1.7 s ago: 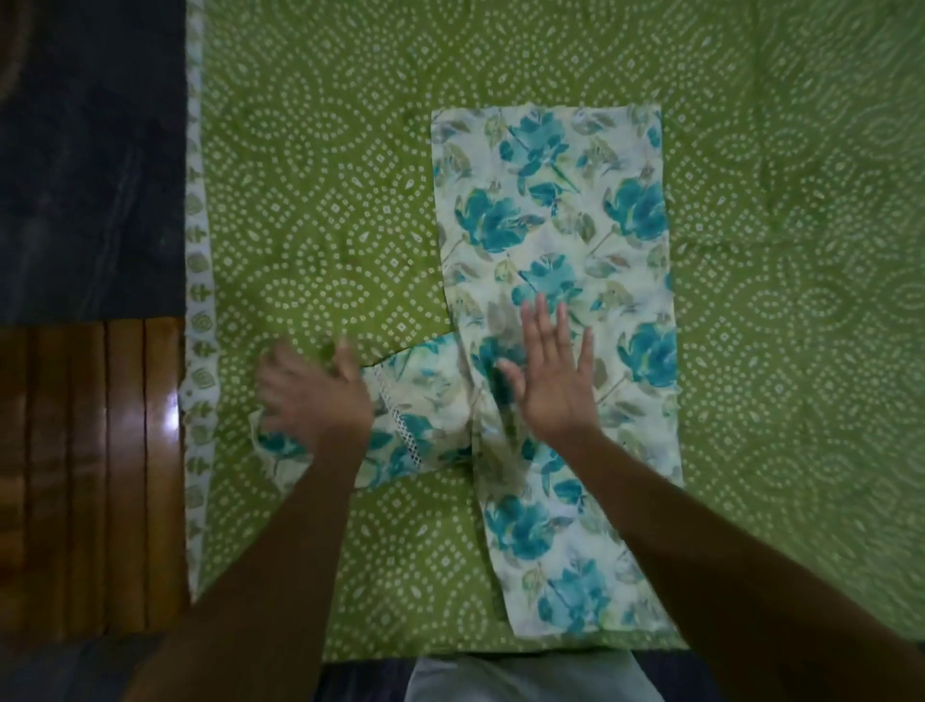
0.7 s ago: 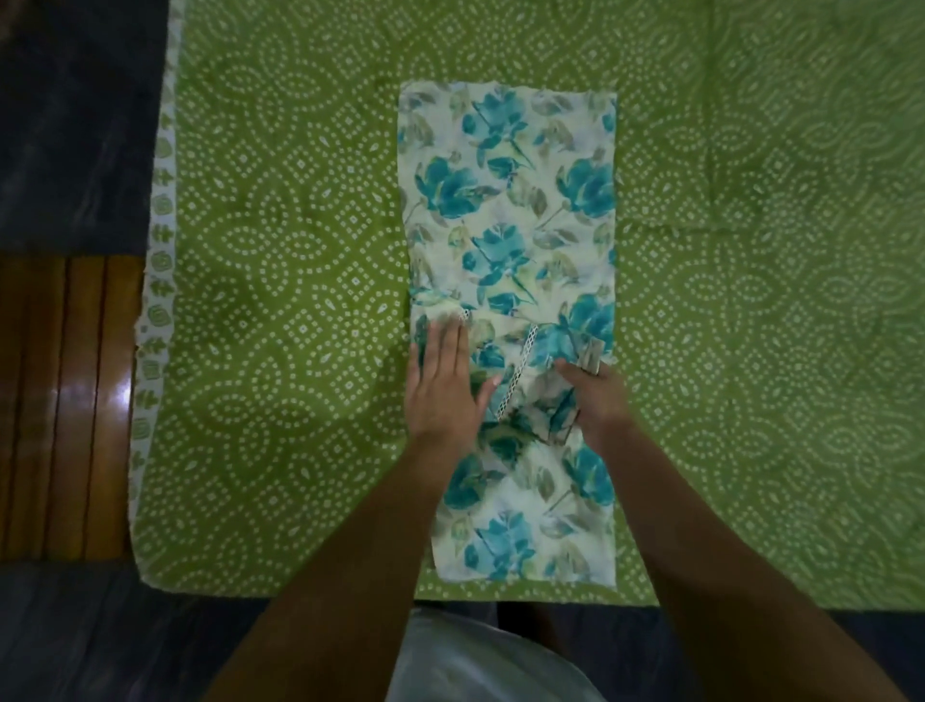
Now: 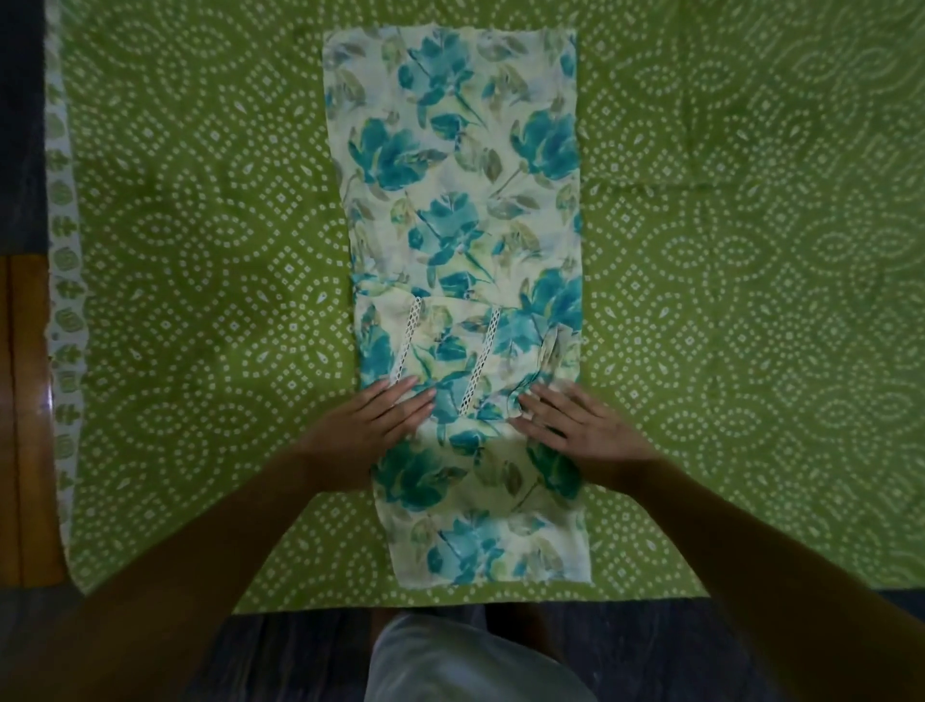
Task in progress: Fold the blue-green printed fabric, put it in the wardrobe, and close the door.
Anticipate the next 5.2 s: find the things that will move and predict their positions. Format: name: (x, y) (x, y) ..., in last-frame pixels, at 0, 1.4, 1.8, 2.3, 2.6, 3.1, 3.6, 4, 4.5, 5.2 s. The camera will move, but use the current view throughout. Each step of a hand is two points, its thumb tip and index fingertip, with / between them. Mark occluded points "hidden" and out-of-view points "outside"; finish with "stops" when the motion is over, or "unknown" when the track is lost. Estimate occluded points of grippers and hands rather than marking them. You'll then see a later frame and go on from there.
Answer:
blue-green floral fabric: (468, 304) (455, 244) (446, 283) (443, 288) (445, 285) (446, 247) (443, 191) (439, 201) (442, 207) hidden
left hand: (383, 453)/(428, 405) (381, 366)/(382, 392) (378, 407)/(379, 411) (353, 402)/(347, 377) (334, 355)/(412, 318) (356, 296)/(363, 289) (375, 224)/(373, 230) (396, 192)/(377, 160) (408, 189)/(355, 141) (157, 208)/(269, 291)
right hand: (577, 438)/(518, 416) (553, 359)/(545, 382) (554, 399)/(544, 428) (554, 412)/(560, 390) (563, 351)/(498, 337) (545, 267)/(528, 254) (534, 203)/(540, 255) (488, 198)/(490, 150) (510, 185)/(561, 159) unknown

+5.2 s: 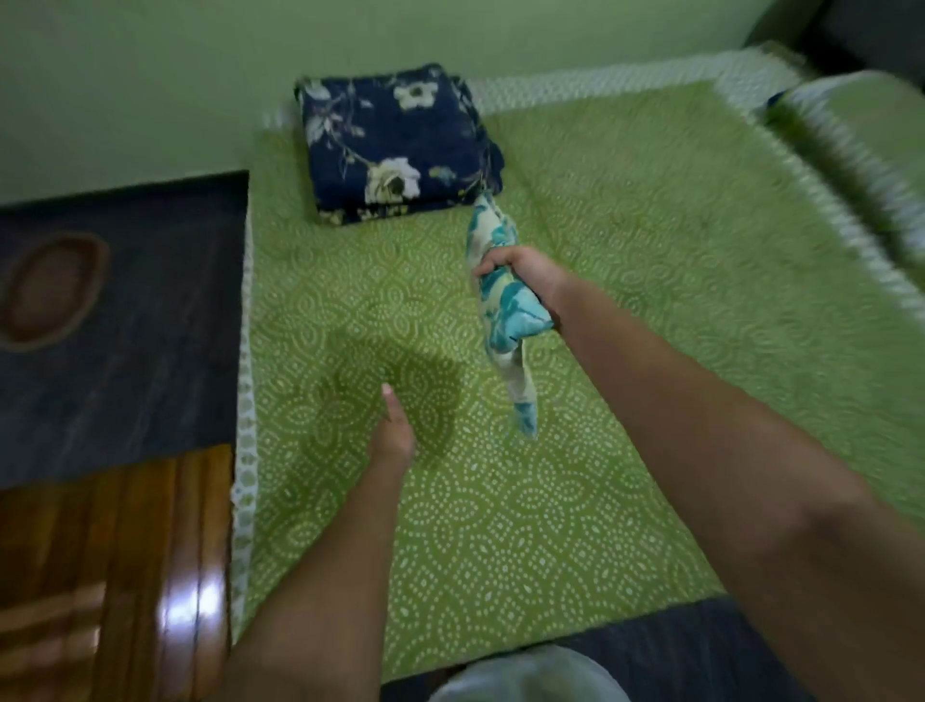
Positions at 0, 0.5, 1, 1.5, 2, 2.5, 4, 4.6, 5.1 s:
blue-green floral fabric: (506, 301) outside outside outside outside hidden hidden hidden hidden
right hand: (476, 280)/(472, 284) outside unknown

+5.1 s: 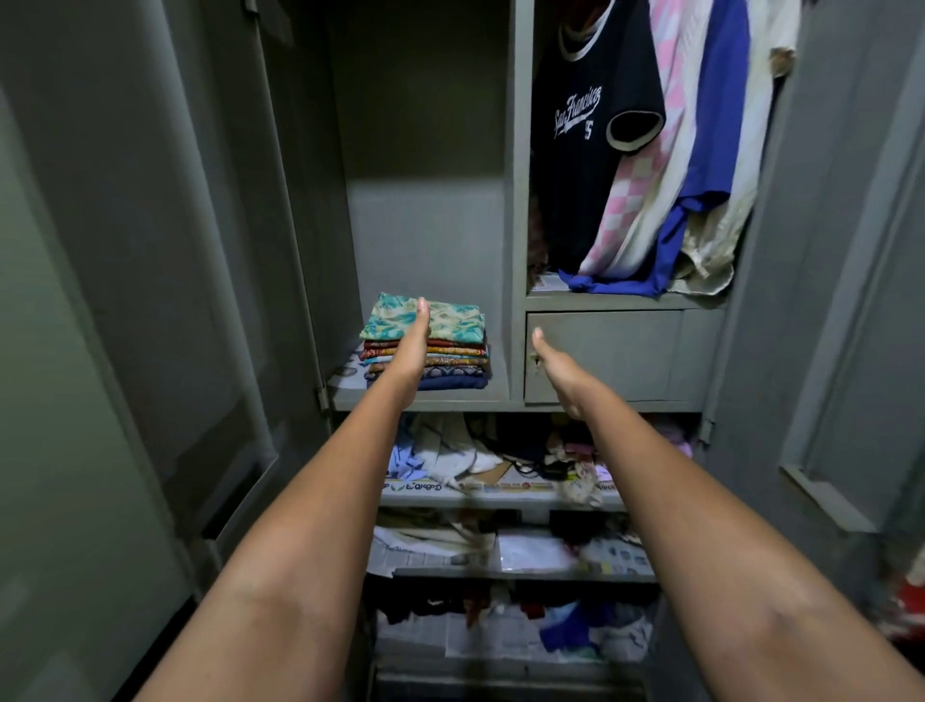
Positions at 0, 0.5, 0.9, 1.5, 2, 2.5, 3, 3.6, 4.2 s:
mirrored wardrobe door: (188, 290) (188, 290) (187, 307) (336, 302) (376, 313) (395, 344) (401, 323) (414, 327) (436, 330)
plain teal metal wardrobe door: (831, 333) (831, 333) (831, 333) (831, 333) (841, 330) (691, 349) (634, 336) (618, 343) (620, 349)
left hand: (428, 304)/(442, 323) (289, 379)/(162, 344) (237, 446)/(143, 455) (423, 454)/(394, 374) (500, 424)/(481, 346) (512, 412)/(503, 354) (527, 376)/(509, 339) (542, 339)/(517, 313) (560, 341)/(525, 310)
right hand: (532, 329)/(535, 349) (521, 364)/(523, 383) (543, 398)/(578, 403) (822, 419)/outside (849, 422)/outside (640, 422)/(691, 369) (548, 394)/(568, 348) (564, 414)/(580, 410) (545, 438)/(560, 412)

